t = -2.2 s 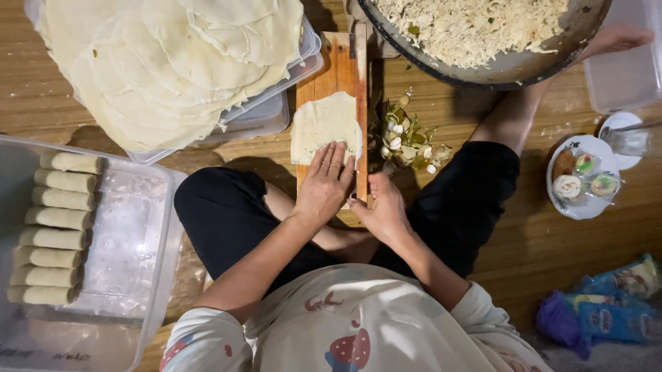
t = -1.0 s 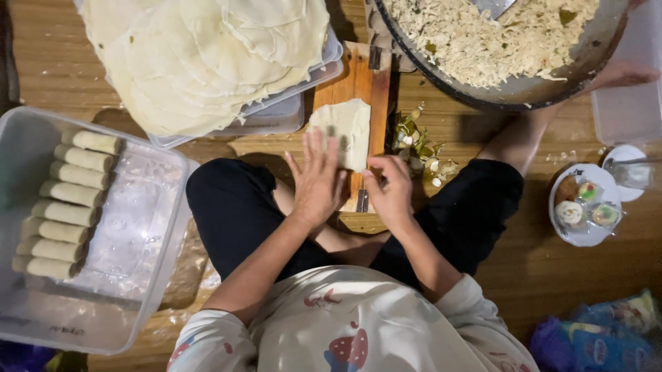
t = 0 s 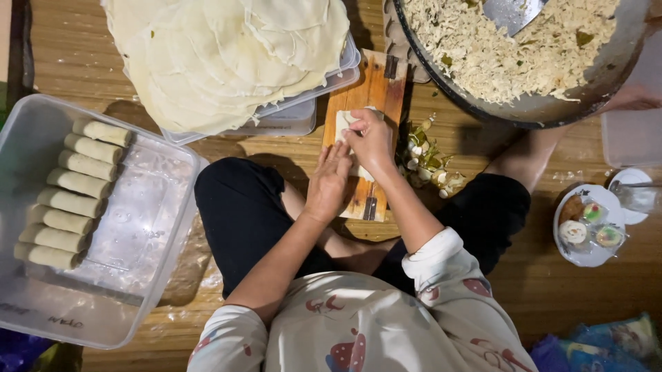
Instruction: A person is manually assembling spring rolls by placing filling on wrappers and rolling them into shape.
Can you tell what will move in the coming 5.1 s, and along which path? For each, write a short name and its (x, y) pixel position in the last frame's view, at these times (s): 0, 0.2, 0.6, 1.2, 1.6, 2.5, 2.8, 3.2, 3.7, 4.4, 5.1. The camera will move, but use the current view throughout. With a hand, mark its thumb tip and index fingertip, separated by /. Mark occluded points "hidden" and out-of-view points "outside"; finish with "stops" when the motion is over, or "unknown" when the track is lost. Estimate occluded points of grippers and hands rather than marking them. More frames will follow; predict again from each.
spring roll wrapper with filling: (352, 139) (352, 140) (354, 136) (363, 136) (365, 129) (371, 116) (373, 106) (377, 99) (366, 149) (363, 143) (303, 209)
left hand: (350, 170)/(350, 161) (350, 170)/(351, 162) (355, 173)/(353, 151) (351, 176)/(352, 157) (356, 143)/(354, 140) (363, 124)/(360, 118) (356, 107)/(360, 92) (358, 108)/(365, 86) (357, 145)/(356, 131) (351, 149)/(358, 115) (311, 205)/(300, 189)
right hand: (343, 135)/(350, 116) (347, 135)/(353, 115) (347, 135)/(348, 131) (366, 176)/(368, 162) (379, 147)/(374, 146) (373, 131)/(376, 122) (383, 113)/(382, 105) (373, 121)/(377, 93) (373, 151)/(377, 148) (361, 158)/(363, 137) (314, 210)/(309, 188)

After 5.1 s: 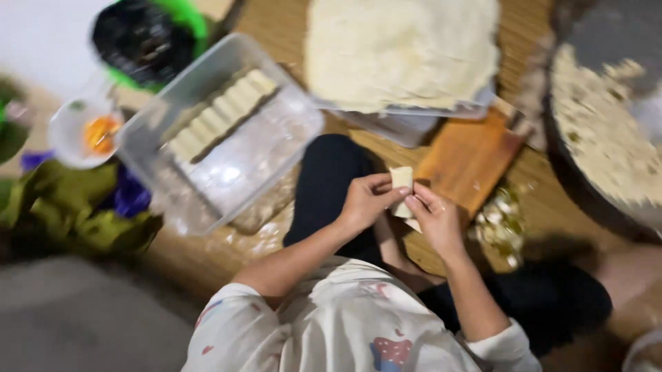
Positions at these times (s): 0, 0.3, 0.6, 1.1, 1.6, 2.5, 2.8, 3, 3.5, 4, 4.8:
spring roll wrapper with filling: (401, 191) (281, 159) (155, 141) (163, 151) (171, 162) stops
round spring roll wrapper: hidden hidden hidden hidden hidden hidden hidden hidden (471, 18) outside outside
left hand: (411, 191)/(404, 176) (272, 151)/(276, 154) (163, 149)/(159, 152) (163, 159)/(166, 156) (254, 110)/(242, 116) (490, 31)/(490, 28) (507, 42)/(501, 26) (498, 58)/(495, 28) (478, 8)/outside outside outside
right hand: (406, 199)/(410, 181) (378, 202)/(382, 175) (401, 208)/(405, 183) (402, 211)/(401, 193) (412, 197)/(410, 186) (459, 178)/(458, 171) (467, 180)/(465, 173) (464, 182)/(462, 179) (466, 183)/(463, 178) (460, 180)/(457, 175) (439, 114)/(464, 81)

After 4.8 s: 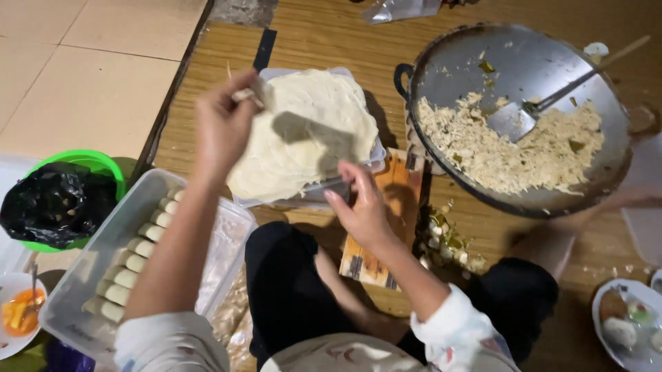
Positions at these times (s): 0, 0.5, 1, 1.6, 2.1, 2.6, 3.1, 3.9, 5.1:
round spring roll wrapper: (248, 97) (388, 230) (398, 286) (410, 273) (406, 201) (385, 214) stops
left hand: (251, 101)/(258, 72) (375, 239)/(380, 215) (384, 254)/(394, 259) (376, 266)/(389, 249) (378, 197)/(390, 184) (361, 236)/(371, 220) (371, 264)/(367, 226) (360, 213)/(363, 206) (359, 216)/(363, 210)
right hand: (330, 194)/(338, 165) (405, 233)/(402, 224) (423, 265)/(419, 260) (448, 277)/(443, 265) (437, 209)/(429, 197) (410, 241)/(405, 230) (405, 271)/(407, 237) (448, 136)/(448, 140) (446, 139)/(450, 137)

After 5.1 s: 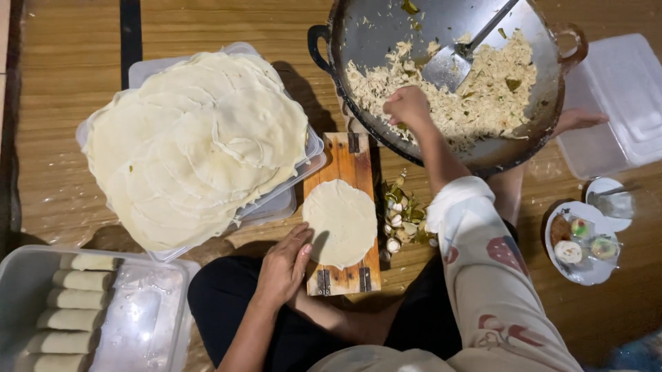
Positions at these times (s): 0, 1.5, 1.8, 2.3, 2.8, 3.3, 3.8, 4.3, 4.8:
portion of shredded chicken filling: (394, 112) (335, 242) (335, 246) (339, 245) (342, 248) (341, 251) (348, 248) stops
left hand: (310, 246)/(313, 232) (332, 250)/(330, 242) (327, 249)/(329, 243) (321, 247)/(323, 243) (337, 259)/(335, 237) (338, 265)/(336, 240) (344, 268)/(331, 259) (344, 262)/(330, 256) (339, 261)/(326, 258)
right hand: (385, 111)/(389, 107) (343, 242)/(341, 239) (343, 246)/(341, 247) (359, 240)/(354, 236) (347, 261)/(343, 237) (346, 261)/(340, 240) (411, 142)/(412, 143) (402, 129)/(401, 133) (411, 111)/(406, 112)

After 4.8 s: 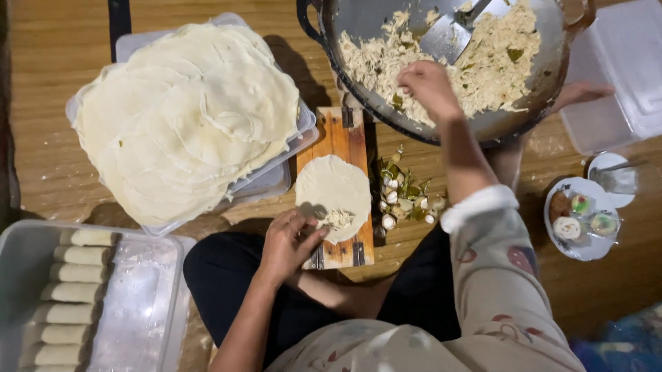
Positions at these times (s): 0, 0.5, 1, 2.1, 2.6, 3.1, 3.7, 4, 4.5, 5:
round spring roll wrapper: (333, 197) (332, 196) (332, 193) (329, 190) (331, 190) (328, 189) (317, 191) stops
small pinch of shredded chicken filling: (405, 88) (343, 221) hidden hidden hidden hidden hidden hidden hidden hidden
left hand: (326, 231)/(313, 229) (339, 248)/(336, 248) (333, 238)/(328, 232) (337, 240)/(343, 212) (352, 252)/(350, 215) (354, 241)/(353, 216) (329, 235)/(341, 205) (344, 233)/(339, 207) (345, 238)/(334, 204) (306, 217)/(298, 218)
right hand: (401, 80)/(396, 81) (346, 223)/(345, 222) (345, 232)/(344, 225) (348, 212)/(344, 198) (360, 206)/(358, 195) (358, 253)/(367, 232) (332, 265)/(357, 233) (340, 267)/(359, 233) (362, 236)/(370, 217) (308, 229)/(311, 229)

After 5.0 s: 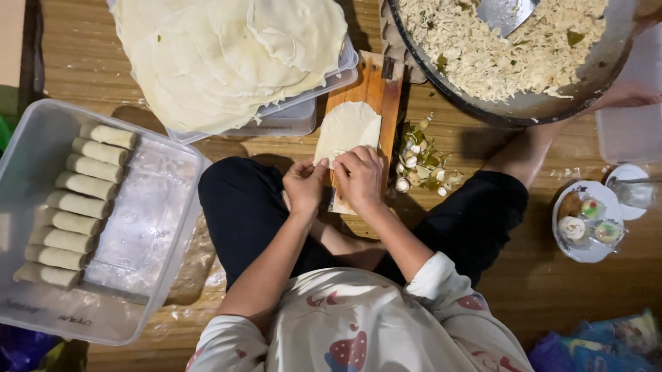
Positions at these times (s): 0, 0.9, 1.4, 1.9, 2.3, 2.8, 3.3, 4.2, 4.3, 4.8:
round spring roll wrapper: (348, 135) (352, 131) (356, 132) (361, 128) (362, 125) (361, 125) (354, 123) (362, 127) stops
left hand: (329, 158)/(320, 159) (350, 168)/(351, 158) (361, 166)/(353, 147) (349, 169)/(352, 154) (347, 165)/(351, 151) (350, 159)/(351, 149) (344, 158)/(347, 149) (348, 162)/(352, 149) (349, 160)/(353, 150) (348, 140)/(354, 129)
right hand: (335, 164)/(338, 163) (345, 131)/(351, 114) (367, 126)/(365, 122) (364, 167)/(366, 155) (367, 162)/(367, 153) (365, 137)/(366, 134) (350, 131)/(353, 133) (364, 173)/(369, 156) (365, 169)/(368, 156) (375, 138)/(368, 135)

